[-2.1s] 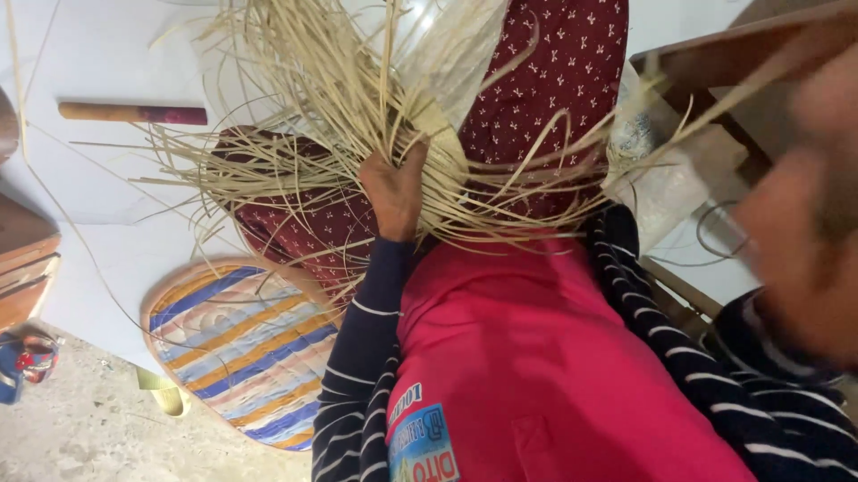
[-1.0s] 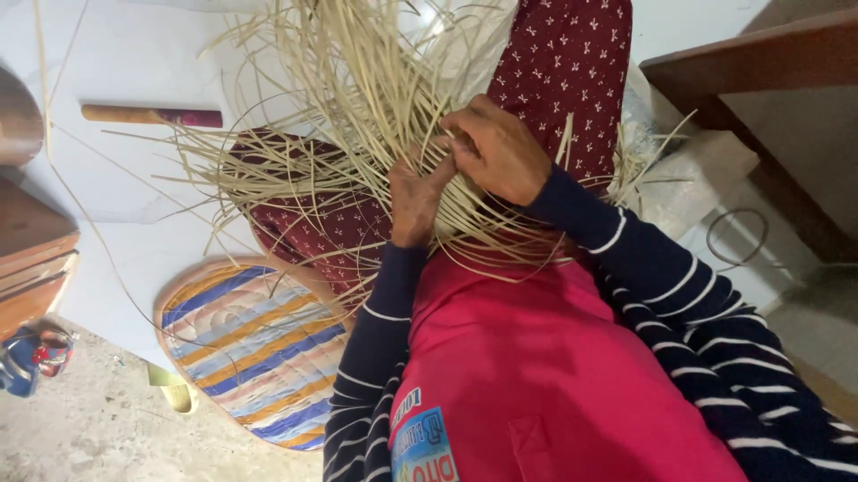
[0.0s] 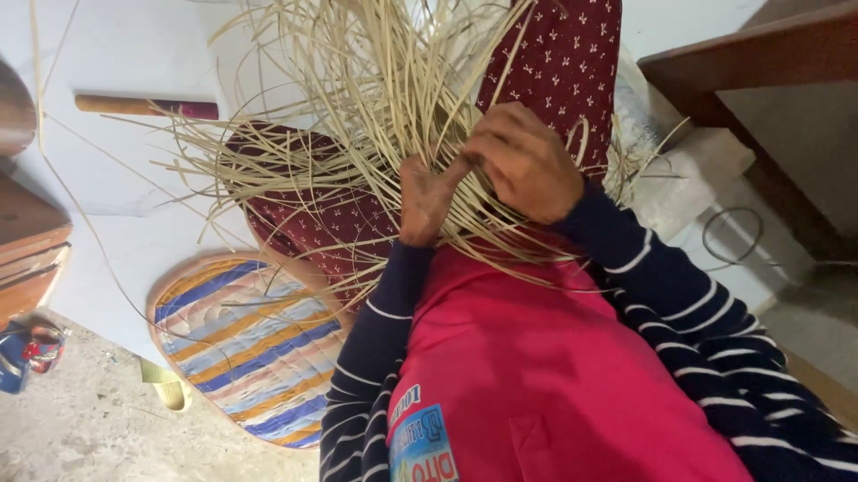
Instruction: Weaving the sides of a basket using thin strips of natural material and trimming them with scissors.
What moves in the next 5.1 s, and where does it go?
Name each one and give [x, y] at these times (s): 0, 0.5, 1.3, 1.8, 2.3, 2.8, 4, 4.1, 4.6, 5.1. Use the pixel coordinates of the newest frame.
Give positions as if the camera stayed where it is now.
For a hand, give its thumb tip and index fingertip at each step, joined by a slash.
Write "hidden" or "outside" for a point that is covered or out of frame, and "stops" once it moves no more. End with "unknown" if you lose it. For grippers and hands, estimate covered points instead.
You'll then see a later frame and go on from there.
partly woven straw basket with long loose strips: [449, 150] [447, 154] [455, 165] [458, 174] [449, 174] [452, 170] [442, 176] [444, 176] [449, 179] [451, 183]
left hand: [468, 163]/[460, 154] [475, 161]/[468, 147] [473, 158]/[449, 162] [488, 164]/[446, 192] [467, 165]/[459, 164] [445, 221]/[426, 178] [426, 230]/[424, 231] [426, 231]/[427, 233] [436, 236]/[438, 240] [433, 237]/[433, 242]
right hand: [491, 144]/[479, 136] [469, 155]/[478, 146] [423, 269]/[432, 272] [407, 293]/[421, 291] [456, 222]/[469, 181] [469, 215]/[482, 158] [463, 218]/[478, 160] [463, 218]/[477, 166] [460, 235]/[492, 227] [545, 206]/[544, 226]

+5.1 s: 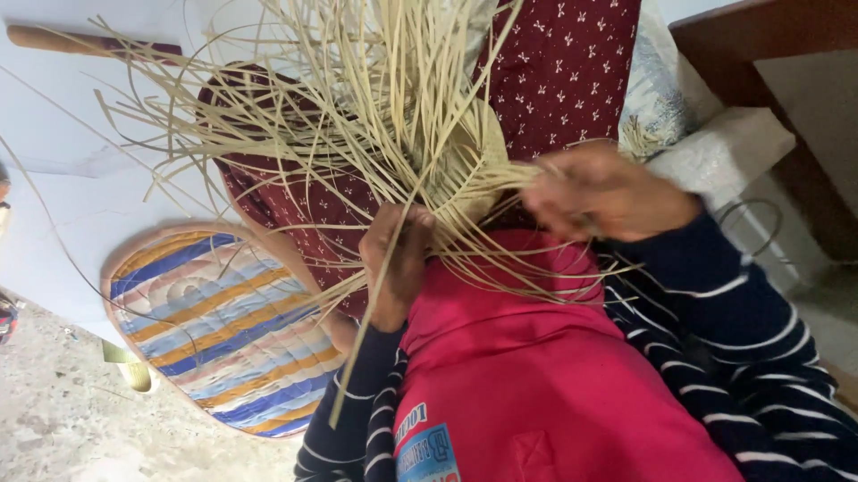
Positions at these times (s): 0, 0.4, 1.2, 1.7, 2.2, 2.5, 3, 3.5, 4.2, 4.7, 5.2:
partly woven straw basket with long loose strips: [456, 158] [453, 154] [449, 155] [445, 159] [443, 158] [449, 147] [471, 119] [462, 134] [460, 137] [468, 139] [460, 142]
left hand: [432, 215]/[432, 221] [425, 207]/[428, 206] [426, 190]/[433, 198] [433, 190]/[440, 196] [433, 192]/[439, 200] [436, 162]/[443, 166] [439, 181]/[447, 172] [451, 193]/[452, 189] [447, 185]/[451, 184] [443, 184]/[446, 189] [437, 188]/[439, 193]
right hand: [558, 188]/[554, 209] [555, 156]/[542, 138] [492, 194]/[460, 167] [462, 208]/[452, 177] [436, 187]/[451, 175] [441, 167]/[453, 164] [474, 199]/[466, 193] [482, 152]/[478, 147] [463, 188]/[458, 171] [448, 203]/[451, 193] [445, 181]/[441, 172]

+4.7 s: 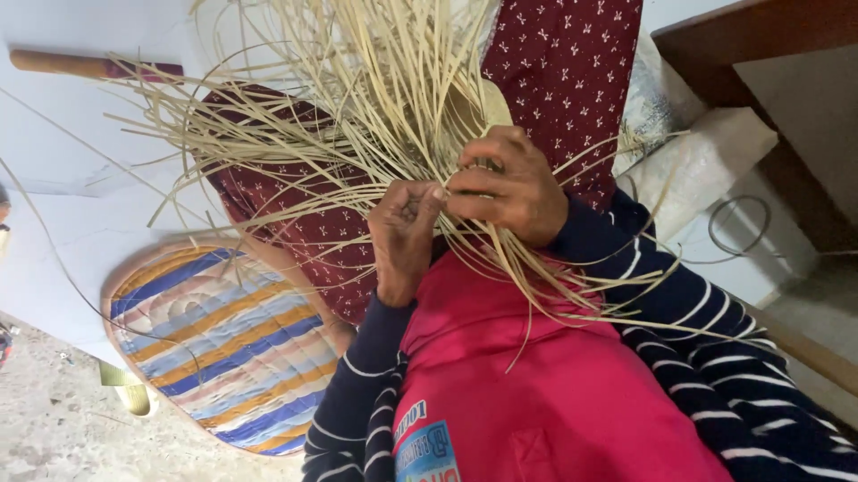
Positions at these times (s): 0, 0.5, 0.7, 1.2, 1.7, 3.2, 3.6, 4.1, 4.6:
partly woven straw basket with long loose strips: [459, 145] [452, 147] [455, 152] stops
left hand: [436, 188]/[439, 193] [430, 193]/[432, 198] [429, 192]/[432, 191] [442, 197]/[447, 199] [438, 212]/[445, 210] [426, 211]/[430, 214] [435, 203]/[433, 226] [447, 207]/[436, 215] [434, 194]/[440, 213]
right hand: [441, 206]/[444, 197] [438, 186]/[433, 177] [445, 201]/[443, 194] [439, 201]/[442, 194] [452, 194]/[447, 192] [454, 211]/[456, 214] [452, 217]/[456, 216] [438, 186]/[450, 186] [457, 199]/[456, 199]

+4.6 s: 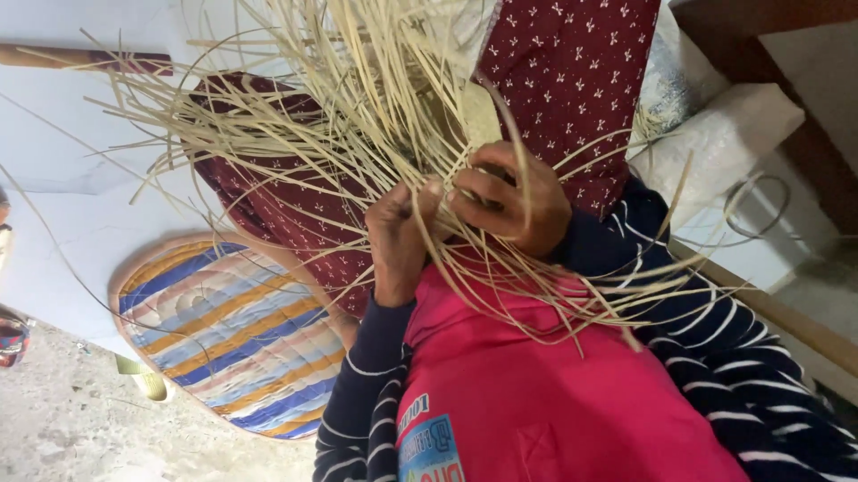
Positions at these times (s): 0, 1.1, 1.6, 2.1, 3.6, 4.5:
left hand: [432, 187]/[438, 207] [435, 188]/[440, 204] [457, 187]/[452, 203] [445, 183]/[449, 186] [462, 182]/[455, 205] [446, 167]/[450, 175]
right hand: [455, 192]/[454, 193] [452, 195]/[453, 183] [440, 188]/[446, 180] [484, 168]/[464, 170] [455, 186]/[457, 171] [466, 191]/[454, 187]

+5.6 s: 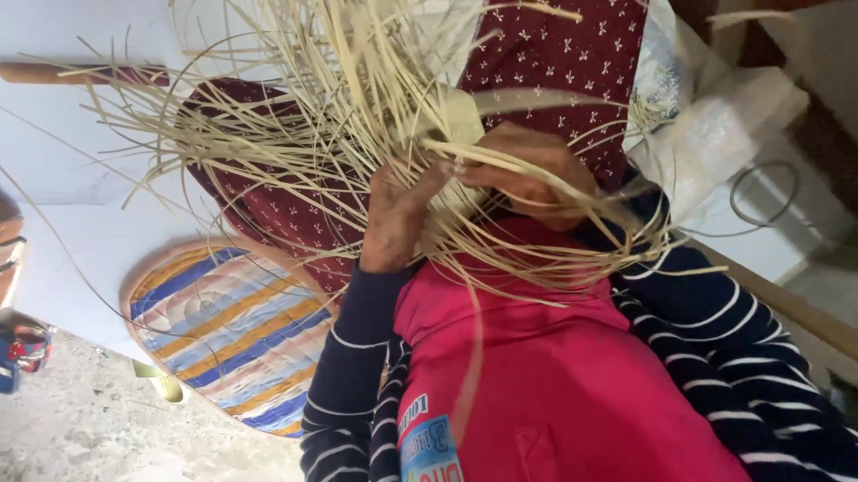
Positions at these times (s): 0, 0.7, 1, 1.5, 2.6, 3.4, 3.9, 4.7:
partly woven straw basket with long loose strips: [440, 153] [439, 159] [435, 154] [431, 152] [421, 122] [404, 114] [405, 114] [415, 121]
left hand: [443, 174]/[426, 152] [473, 177]/[464, 168] [466, 178]/[448, 161] [451, 152]/[452, 154] [428, 114]/[425, 111] [414, 114]/[402, 114] [426, 124]/[409, 120] [436, 131]/[426, 108]
right hand: [470, 179]/[469, 179] [461, 156]/[461, 140] [469, 159]/[462, 147] [470, 146]/[467, 154] [502, 271]/[497, 213] [464, 200]/[453, 132] [436, 101]/[407, 77] outside

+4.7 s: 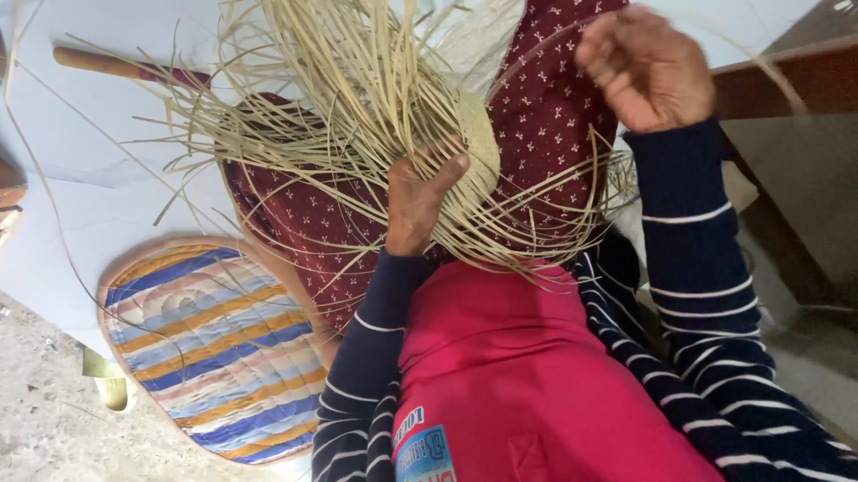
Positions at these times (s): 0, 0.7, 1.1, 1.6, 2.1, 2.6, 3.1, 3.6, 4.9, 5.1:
partly woven straw basket with long loose strips: [449, 153] [454, 158] [455, 161] [454, 161] [458, 157] [456, 159] [460, 157] [464, 173] [447, 178] [446, 177]
left hand: [467, 164]/[457, 144] [473, 155]/[465, 139] [476, 162]/[467, 165] [471, 159]/[461, 157] [479, 145]/[455, 181] [481, 156]/[474, 167] [460, 143]/[440, 176] [485, 159]/[471, 180] [417, 241]/[413, 215] [418, 243]/[415, 231]
right hand: [615, 32]/[617, 21] [486, 131]/[469, 126] [489, 154]/[484, 146] [497, 168]/[508, 172] [411, 302]/[412, 297] [475, 145]/[474, 148] [425, 258]/[433, 265] [409, 282]/[419, 288] [402, 297]/[408, 297] [404, 300]/[403, 294]

